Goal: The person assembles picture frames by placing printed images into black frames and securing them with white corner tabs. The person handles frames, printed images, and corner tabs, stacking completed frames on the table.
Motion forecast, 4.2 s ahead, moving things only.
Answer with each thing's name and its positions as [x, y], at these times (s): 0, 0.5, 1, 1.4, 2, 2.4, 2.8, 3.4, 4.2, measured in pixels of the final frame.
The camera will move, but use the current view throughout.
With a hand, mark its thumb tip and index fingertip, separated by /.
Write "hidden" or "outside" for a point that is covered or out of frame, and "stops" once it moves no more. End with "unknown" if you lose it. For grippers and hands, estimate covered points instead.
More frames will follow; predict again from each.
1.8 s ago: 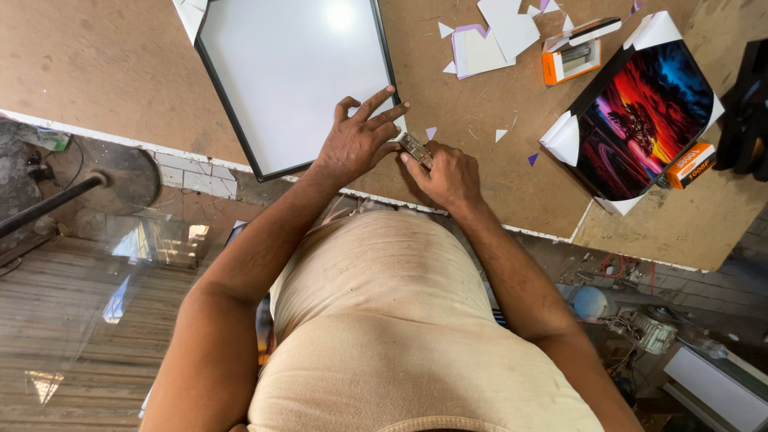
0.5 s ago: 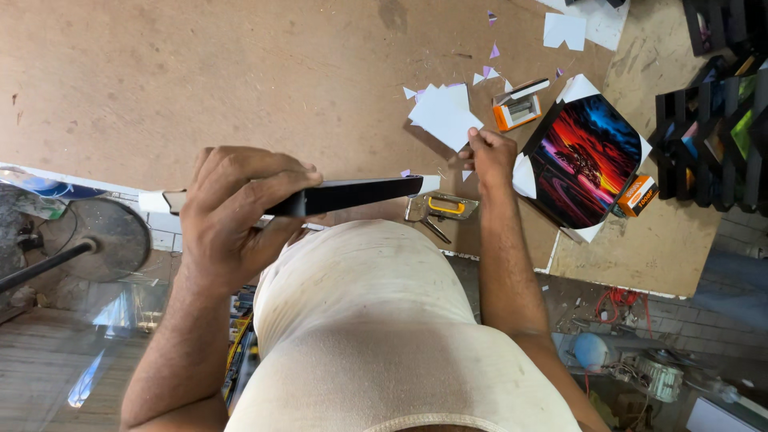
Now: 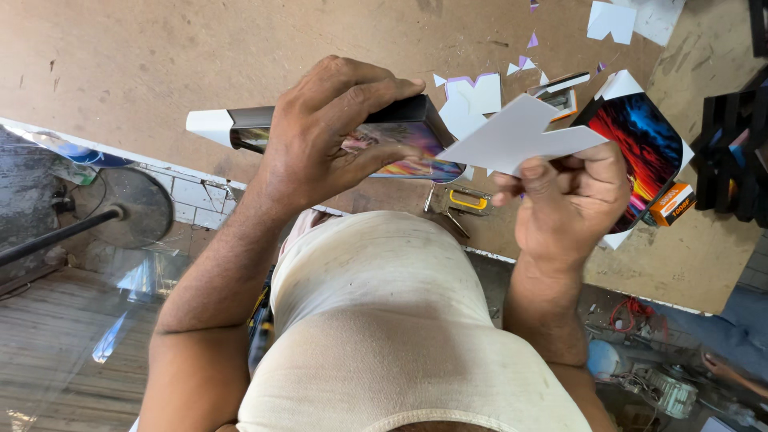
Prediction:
black frame with tropical beach print: [342, 142] [349, 146] [357, 151] [385, 149] [312, 101] [321, 100] [322, 102] [465, 115] [634, 172]
metal staple gun with yellow grip: [458, 203] [458, 203] [445, 200] [441, 199] [438, 199] [419, 186] [418, 191] [528, 192] [528, 192]
white notched corner tab: [518, 138] [435, 137] [447, 173] [442, 155] [398, 158] [405, 165] [402, 165] hidden hidden
left hand: [411, 157]/[407, 86] [409, 143]/[383, 112] [415, 192]/[415, 159] [420, 174]/[426, 137] [397, 177]/[393, 167] [402, 183]/[396, 170] [390, 187]/[391, 167] [403, 161]/[399, 125] [573, 177]/[577, 128]
right hand: [533, 158]/[549, 147] [448, 157]/[470, 141] [446, 167]/[444, 159] [457, 144]/[456, 154] [438, 213]/[451, 206] [412, 194]/[432, 200] [408, 194]/[431, 202] [639, 229]/[598, 199] [627, 231]/[647, 233]

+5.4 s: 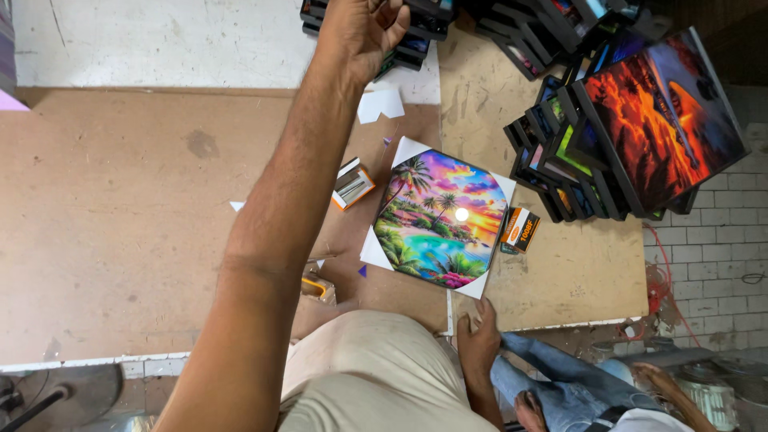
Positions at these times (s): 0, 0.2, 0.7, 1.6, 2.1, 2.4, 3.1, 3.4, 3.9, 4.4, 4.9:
black frame with blue print: [390, 12] [334, 26] [61, 292] [74, 300] [75, 284] [82, 280] [86, 291] [103, 296] [136, 270] [173, 253] [175, 260]
metal staple gun with yellow grip: [316, 288] [316, 288] [316, 288] [316, 288] [316, 288] [316, 288] [316, 288] [316, 288] [304, 261] [293, 274] [260, 290]
white notched corner tab: [278, 224] [278, 224] [278, 224] [328, 215] [306, 238] [264, 250] [274, 285] [268, 300] [264, 285] [297, 264] [299, 269]
left hand: outside [223, 39]/[239, 26] outside [104, 305]/[86, 261] [142, 283]/[117, 236] [152, 280]/[124, 233] [151, 312]/[134, 293] [166, 324]/[168, 280] [221, 306]/[213, 290] [269, 286]/[261, 278] [270, 291]/[261, 280]
right hand: [467, 317]/[486, 300] [481, 324]/[507, 308] [345, 237]/[352, 224] [318, 222]/[321, 224] [232, 274]/[272, 221] [219, 269]/[229, 237] [207, 291]/[219, 279] [200, 276]/[201, 288] [318, 290]/[326, 256] [317, 297]/[334, 260] [295, 295]/[321, 290]

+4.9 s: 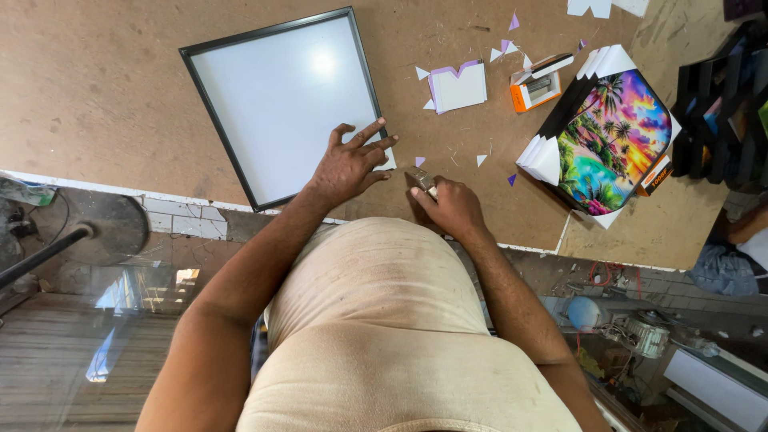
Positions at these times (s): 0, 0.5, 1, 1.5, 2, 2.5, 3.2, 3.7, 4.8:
black frame with blue print: [286, 108] [288, 112] [281, 109] [299, 147] [314, 177] [352, 170] [343, 173] [354, 179] [328, 128]
metal staple gun with yellow grip: [424, 184] [402, 179] [465, 195] [465, 195] [465, 195] [465, 195] hidden hidden [464, 187]
white notched corner tab: [385, 157] [386, 158] [380, 157] [440, 125] [462, 194] hidden hidden hidden [466, 96]
white notched corner tab: [460, 89] [460, 89] [460, 89] [478, 81] [507, 118] [440, 165] [427, 157] [424, 183] [425, 148]
left hand: [386, 178]/[377, 163] [387, 179]/[380, 162] [273, 218]/[256, 200] [256, 221]/[241, 214] [372, 183]/[368, 130] [421, 183]/[420, 127] [411, 186]/[400, 164] [408, 206]/[383, 191] [405, 174]/[404, 138]
right hand: [411, 190]/[432, 192] [391, 182]/[412, 187] [453, 99]/[488, 91] [481, 89]/[503, 91] [517, 150]/[518, 143] [447, 180]/[472, 169] [443, 188]/[462, 173] [429, 210]/[446, 168] [465, 176]/[487, 167]

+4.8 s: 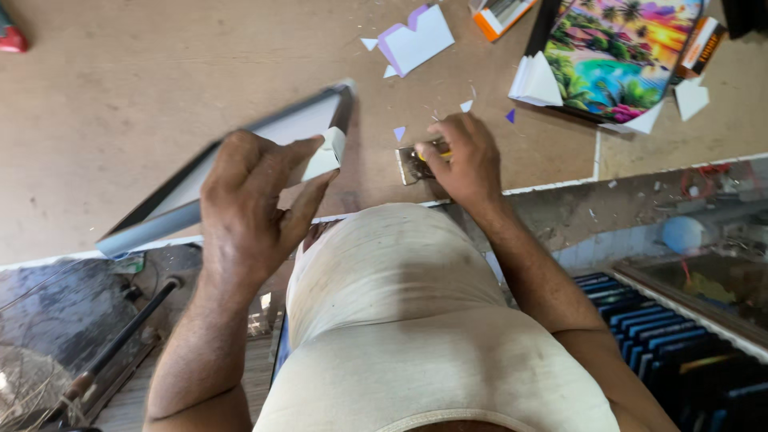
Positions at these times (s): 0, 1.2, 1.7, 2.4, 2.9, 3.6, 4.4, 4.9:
black frame with blue print: [228, 174] [262, 151] [243, 131] [238, 140] [422, 124] [372, 147] [395, 145] [426, 153]
metal staple gun with yellow grip: [422, 162] [392, 182] [433, 161] [433, 161] [433, 161] [433, 161] hidden hidden
white notched corner tab: [346, 88] [279, 56] [259, 35] hidden hidden hidden hidden hidden
white notched corner tab: [324, 154] [365, 169] [344, 159] [321, 92] [528, 80] hidden hidden hidden
white notched corner tab: [691, 98] [691, 98] [691, 98] [628, 118] [716, 70] [445, 99] [478, 113] [516, 141]
left hand: [324, 183]/[306, 152] [372, 183]/[361, 174] [284, 239]/[250, 223] [292, 205]/[276, 189] [359, 135]/[347, 110] [429, 123]/[396, 67] [457, 147]/[442, 129] [487, 181]/[480, 131]
right hand: [416, 152]/[432, 134] [373, 192]/[401, 186] [614, 119]/[609, 125] [615, 125]/[647, 118] [733, 84]/[726, 81] [465, 103]/[488, 79] [485, 135]/[502, 103] [497, 124]/[486, 139]

